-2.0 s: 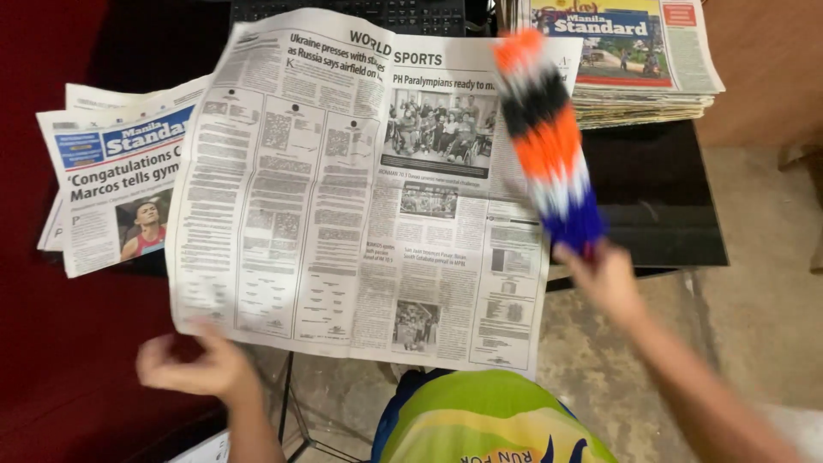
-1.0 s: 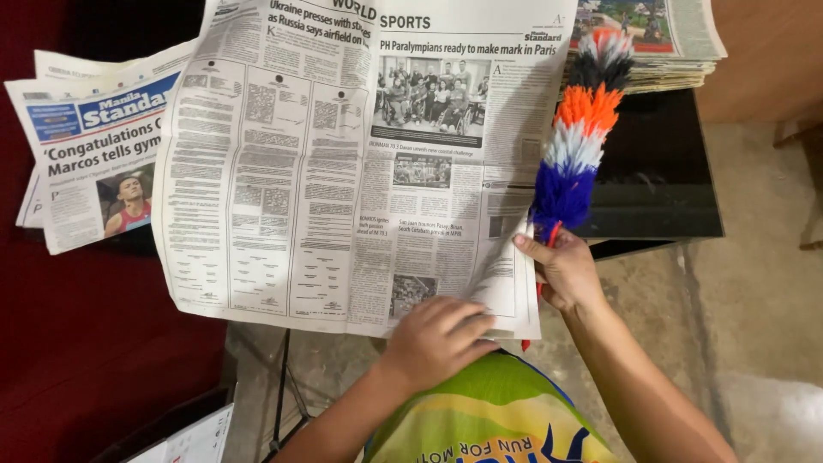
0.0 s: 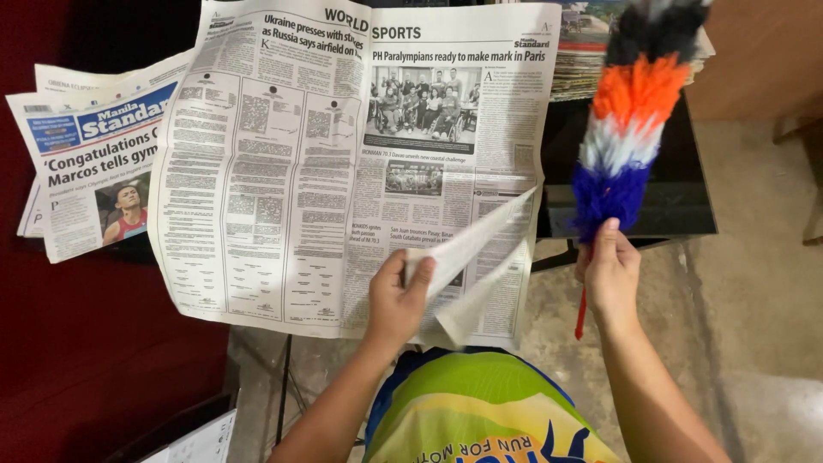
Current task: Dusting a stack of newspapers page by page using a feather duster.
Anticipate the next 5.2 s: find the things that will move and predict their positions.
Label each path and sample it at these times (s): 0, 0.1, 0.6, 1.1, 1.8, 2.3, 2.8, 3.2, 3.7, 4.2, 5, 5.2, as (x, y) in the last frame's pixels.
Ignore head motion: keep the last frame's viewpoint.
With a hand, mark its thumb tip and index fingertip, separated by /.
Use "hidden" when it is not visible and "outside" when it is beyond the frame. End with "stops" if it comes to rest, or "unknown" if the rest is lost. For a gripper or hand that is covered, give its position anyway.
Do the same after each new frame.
multicolored feather duster: (625, 129) (618, 131) (514, 169) (425, 175) (364, 273) (591, 176) (602, 183) (602, 168) (602, 164) (583, 165) (571, 177) (543, 180)
multi-page broadsheet newspaper: (354, 170) (352, 169) (364, 187) (366, 193) (357, 193) (363, 186) (366, 179) (365, 179) (368, 186) (360, 187) (353, 189) (353, 188)
left hand: (436, 262)/(430, 264) (423, 258)/(420, 259) (152, 283)/(157, 271) (163, 315)/(168, 312) (159, 310)/(168, 314) (305, 324)/(304, 331) (425, 339)/(435, 332) (420, 338)/(420, 337) (410, 332)/(409, 320) (436, 335)/(433, 322) (451, 314)/(441, 297) (463, 335)/(464, 312)
right hand: (617, 218)/(590, 246) (617, 220)/(588, 245) (538, 241)/(540, 257) (491, 258)/(501, 264) (446, 233)/(451, 226) (555, 255)/(563, 265) (551, 266)/(551, 274) (566, 245)/(558, 254) (566, 242)/(559, 254) (548, 251)/(546, 259) (535, 265)/(542, 288) (516, 259)/(523, 284)

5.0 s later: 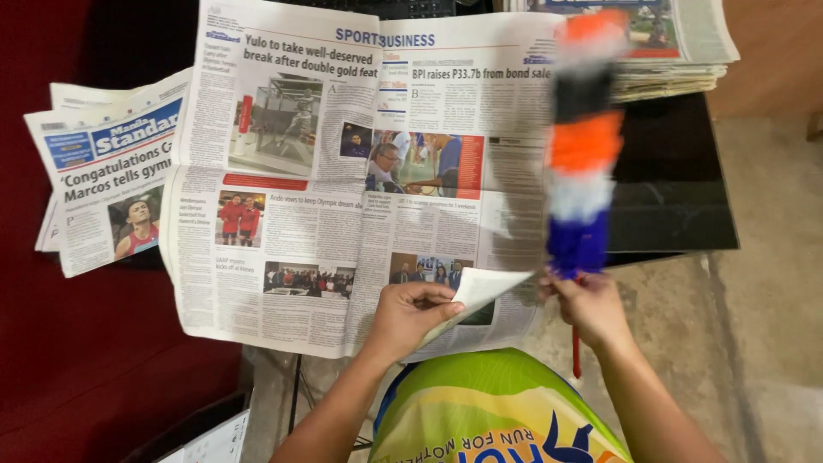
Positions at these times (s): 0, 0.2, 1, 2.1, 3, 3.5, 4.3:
multicolored feather duster: (583, 174) (554, 177) (561, 159) (538, 141) (574, 90) stops
multi-page broadsheet newspaper: (363, 190) (362, 190) (367, 181) (346, 189) (352, 192) (351, 189) (370, 168)
left hand: (462, 313)/(452, 296) (474, 334)/(475, 311) (501, 267)/(501, 267) (468, 310)/(468, 286) (516, 257)/(489, 232) (485, 227)/(477, 218) (188, 154)/(194, 156)
right hand: (546, 263)/(554, 286) (527, 258)/(535, 282) (512, 261)/(528, 280) (511, 251)/(518, 262) (500, 222)/(519, 231) (494, 207)/(513, 220) (547, 196)/(561, 204)

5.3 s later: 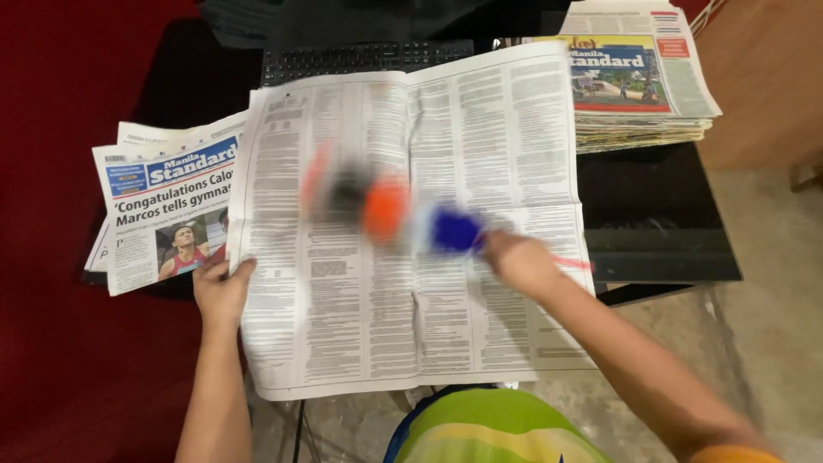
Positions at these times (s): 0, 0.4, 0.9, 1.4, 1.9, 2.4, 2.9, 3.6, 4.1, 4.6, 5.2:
multicolored feather duster: (404, 216) (399, 270) (519, 263) (633, 243) (610, 229) (489, 103) (186, 259) (359, 250) (443, 197) (470, 205) (581, 222)
multi-page broadsheet newspaper: (411, 225) (405, 212) (404, 212) (415, 209) (424, 206) (443, 238) (447, 229) (443, 238) (451, 241) (452, 245) (434, 233)
left hand: (252, 263)/(237, 266) (238, 258)/(236, 265) (231, 259)/(236, 265) (254, 258)/(244, 263) (269, 248)/(259, 256) (279, 248)/(261, 229) (280, 251)/(270, 257) (295, 244)/(291, 251) (286, 259)/(282, 269) (289, 262)/(263, 248) (275, 259)/(253, 243)
right hand: (498, 245)/(499, 234) (508, 294)/(504, 280) (580, 347)/(589, 342) (597, 327)/(605, 330) (623, 325)/(630, 318) (483, 271)/(490, 244) (298, 332)/(310, 318) (434, 310)/(445, 311) (486, 268)/(494, 272) (509, 285)/(518, 288) (590, 313)/(600, 324)

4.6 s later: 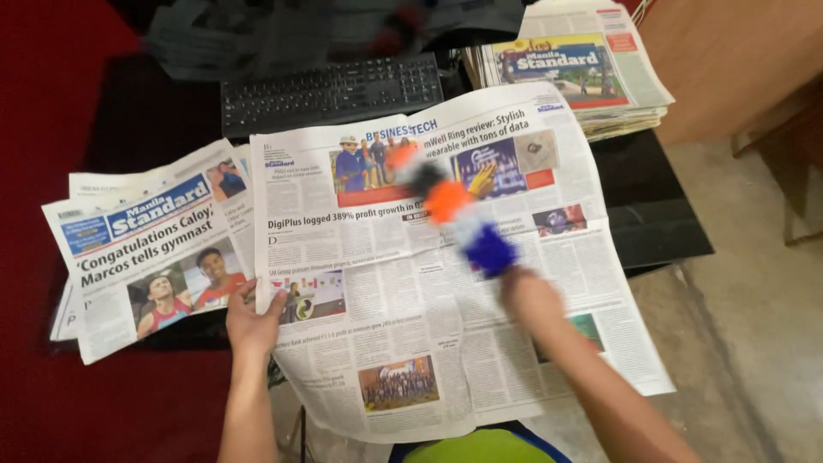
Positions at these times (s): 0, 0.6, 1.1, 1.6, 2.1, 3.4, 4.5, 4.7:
multicolored feather duster: (457, 213) (563, 217) (629, 181) (599, 82) (586, 107) (619, 187) (413, 140) (348, 201)
multi-page broadsheet newspaper: (444, 255) (424, 244) (421, 247) (407, 171) (416, 173) (406, 182) (420, 193) (431, 194)
left hand: (281, 294)/(252, 283) (265, 292)/(240, 279) (263, 292)/(254, 290) (257, 209)/(245, 212) (277, 213)/(242, 207) (265, 238)/(253, 227) (417, 261)/(419, 252) (441, 225)/(437, 212)
right hand: (505, 287)/(513, 289) (584, 303)/(594, 313) (621, 279)/(628, 281) (592, 191)/(603, 185) (582, 194)/(593, 192) (616, 277)/(622, 277) (524, 236)/(550, 212) (486, 287)/(486, 258)

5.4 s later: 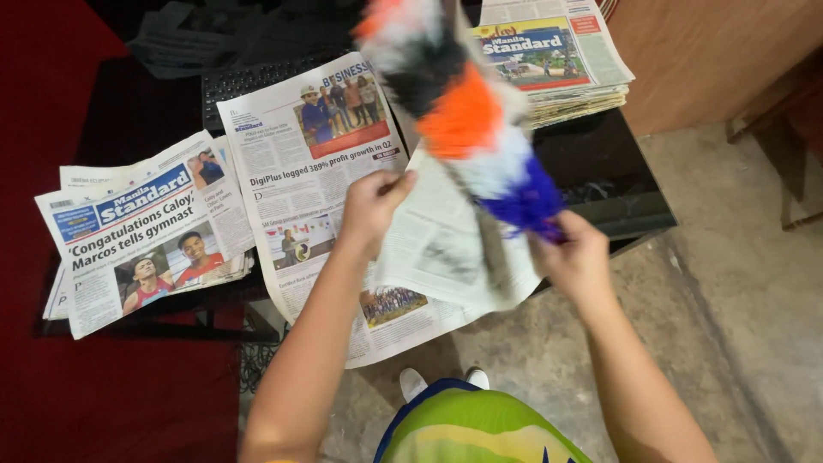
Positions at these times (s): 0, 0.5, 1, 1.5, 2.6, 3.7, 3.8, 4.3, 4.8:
multicolored feather duster: (476, 135) (636, 137) (637, 104) (396, 163) (539, 207) (679, 148) (533, 146) (229, 350) (384, 220)
multi-page broadsheet newspaper: (392, 206) (421, 188) (412, 207) (435, 210) (445, 219) (437, 220) (405, 231) (391, 215) (397, 257)
left hand: (416, 181)/(409, 185) (292, 278)/(292, 280) (295, 297)/(296, 303) (307, 304)/(307, 313) (300, 296)/(299, 300) (305, 289)/(297, 285) (309, 289)/(301, 284) (316, 314)/(321, 301) (323, 278)/(301, 266)
right hand: (527, 235)/(537, 228) (616, 223)/(628, 234) (613, 230)/(609, 220) (469, 234)/(456, 213) (577, 305)/(576, 292) (577, 265)/(588, 261) (507, 281)/(518, 264) (364, 373)/(370, 366) (458, 277)/(467, 280)

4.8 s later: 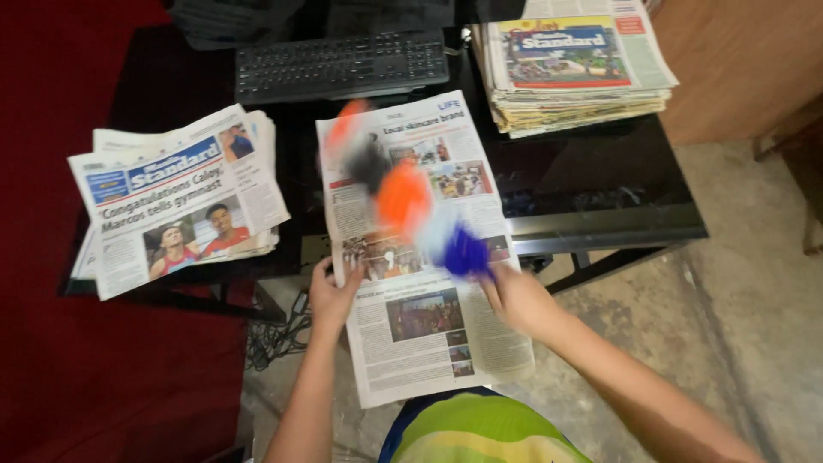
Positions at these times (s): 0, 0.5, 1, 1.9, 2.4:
multicolored feather duster: (414, 208) (468, 195) (387, 215) (519, 209) (546, 203)
multi-page broadsheet newspaper: (422, 247) (422, 236) (431, 251) (439, 218) (435, 224)
left hand: (348, 260)/(326, 247) (353, 266)/(348, 263) (365, 276)/(366, 271) (340, 230)/(358, 224) (397, 274)/(398, 265)
right hand: (484, 273)/(492, 276) (532, 248)/(546, 253) (480, 233)/(488, 239) (550, 296)/(558, 314) (566, 286)/(574, 303)

